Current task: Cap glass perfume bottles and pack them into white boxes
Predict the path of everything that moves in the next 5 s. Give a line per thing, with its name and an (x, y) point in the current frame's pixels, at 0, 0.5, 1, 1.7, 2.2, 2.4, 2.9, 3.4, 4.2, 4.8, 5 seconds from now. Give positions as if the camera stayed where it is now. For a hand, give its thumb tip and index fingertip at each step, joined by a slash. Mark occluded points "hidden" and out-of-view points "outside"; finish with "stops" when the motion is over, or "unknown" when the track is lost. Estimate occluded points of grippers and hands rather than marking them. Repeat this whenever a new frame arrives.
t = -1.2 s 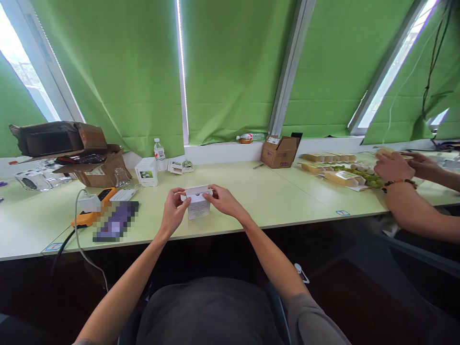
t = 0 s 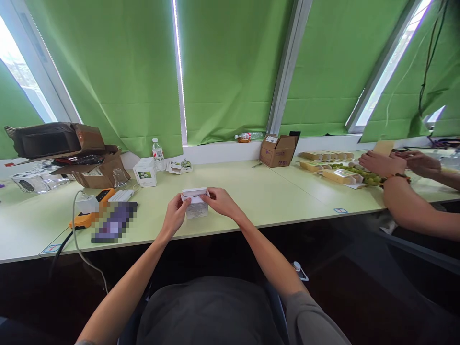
right hand: (202, 196)/(207, 202) (200, 197)/(202, 203) (201, 198)/(201, 202) (201, 197)/(199, 201) (200, 197)/(200, 202) (201, 197)/(200, 201) (200, 196)/(200, 202) (200, 196)/(200, 201) (200, 195)/(200, 202) (198, 201)/(199, 196) (197, 201)/(199, 196)

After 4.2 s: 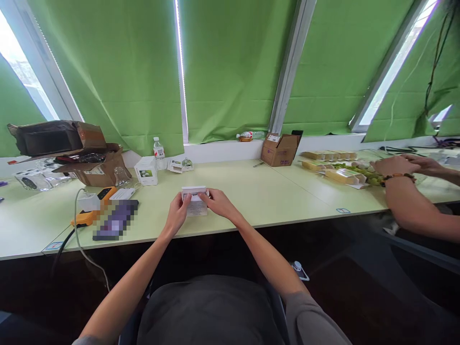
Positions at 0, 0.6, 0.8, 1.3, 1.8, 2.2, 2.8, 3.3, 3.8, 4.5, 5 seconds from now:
left hand: (191, 196)/(194, 196) (191, 197)/(191, 192) (191, 196)/(191, 192) (191, 197)/(191, 190) (191, 196)/(191, 191) (191, 196)/(191, 192) (182, 192)/(191, 193) (185, 192)/(191, 194) (188, 193)/(191, 193) stops
right hand: (201, 194)/(201, 201) (199, 200)/(200, 195) (199, 200)/(201, 195) (201, 197)/(202, 193) (208, 188)/(204, 195) (204, 191)/(202, 195) stops

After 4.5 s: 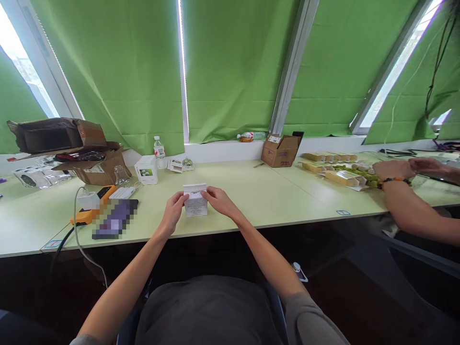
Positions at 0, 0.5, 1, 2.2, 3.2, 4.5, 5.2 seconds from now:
right hand: (203, 192)/(206, 200) (203, 192)/(204, 199) (203, 192)/(204, 200) (202, 191)/(201, 199) (198, 201)/(196, 186) (198, 198)/(195, 185) (199, 197)/(197, 186)

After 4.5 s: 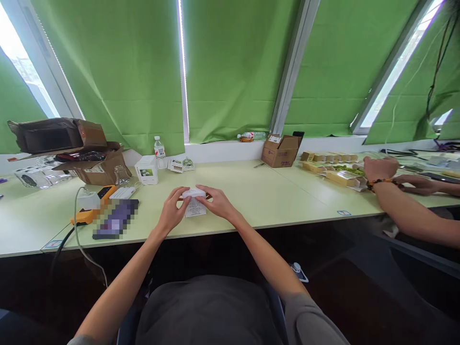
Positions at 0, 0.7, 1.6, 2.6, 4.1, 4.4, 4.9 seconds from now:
right hand: (199, 198)/(195, 186) (200, 198)/(198, 186) (200, 198)/(196, 189) (200, 196)/(196, 191) (204, 190)/(198, 187) (202, 193)/(200, 185) (192, 205)/(195, 185)

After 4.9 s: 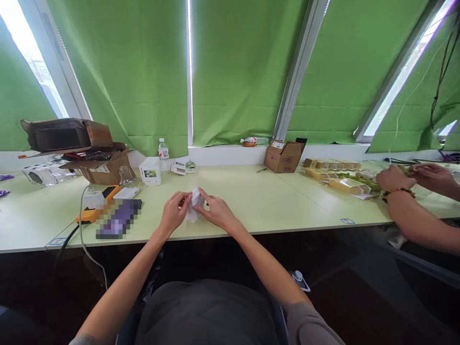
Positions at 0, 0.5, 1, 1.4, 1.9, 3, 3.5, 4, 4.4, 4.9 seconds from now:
white perfume box: (195, 204) (194, 205) (193, 203) (187, 201) (163, 186) (150, 177) stops
stack of flat white cartons: (181, 168) (181, 168) (181, 168) (181, 168) (181, 168) (178, 168) (181, 172) (184, 176) (187, 180) (193, 195)
round glass perfume bottle: (190, 165) (190, 165) (190, 165) (190, 165) (190, 165) (190, 165) (194, 168) (197, 172) (200, 176) (208, 189)
left hand: (191, 199)/(194, 197) (197, 202)/(195, 189) (192, 202)/(192, 192) (184, 198)/(184, 189) (143, 181)/(144, 182) (136, 185)/(137, 187) (141, 187)/(142, 187) (148, 187)/(149, 187) (163, 193)/(164, 192) (180, 201)/(181, 199)
right hand: (195, 208)/(199, 188) (191, 216)/(195, 193) (200, 207)/(199, 189) (193, 204)/(194, 189) (168, 190)/(169, 180) (184, 175)/(184, 171) unknown

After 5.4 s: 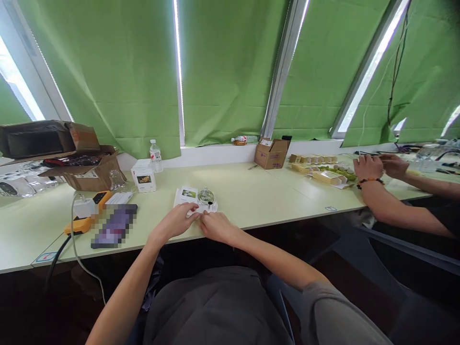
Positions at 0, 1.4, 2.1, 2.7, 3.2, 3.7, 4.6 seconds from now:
stack of flat white cartons: (190, 199) (195, 199) (195, 199) (195, 199) (195, 199) (199, 195) (193, 196)
round glass perfume bottle: (206, 196) (206, 198) (205, 188) (210, 181) stops
left hand: (198, 213)/(201, 210) (213, 225)/(209, 216) (212, 225)/(208, 216) (213, 221)/(208, 212) (218, 214)/(211, 206) (198, 201)/(194, 195) (191, 203)/(187, 201)
right hand: (202, 225)/(201, 225) (203, 208)/(206, 193) (203, 195)/(207, 186) (206, 188)/(211, 180) (215, 174)/(218, 170) (196, 189)/(201, 195) (194, 196)/(198, 203)

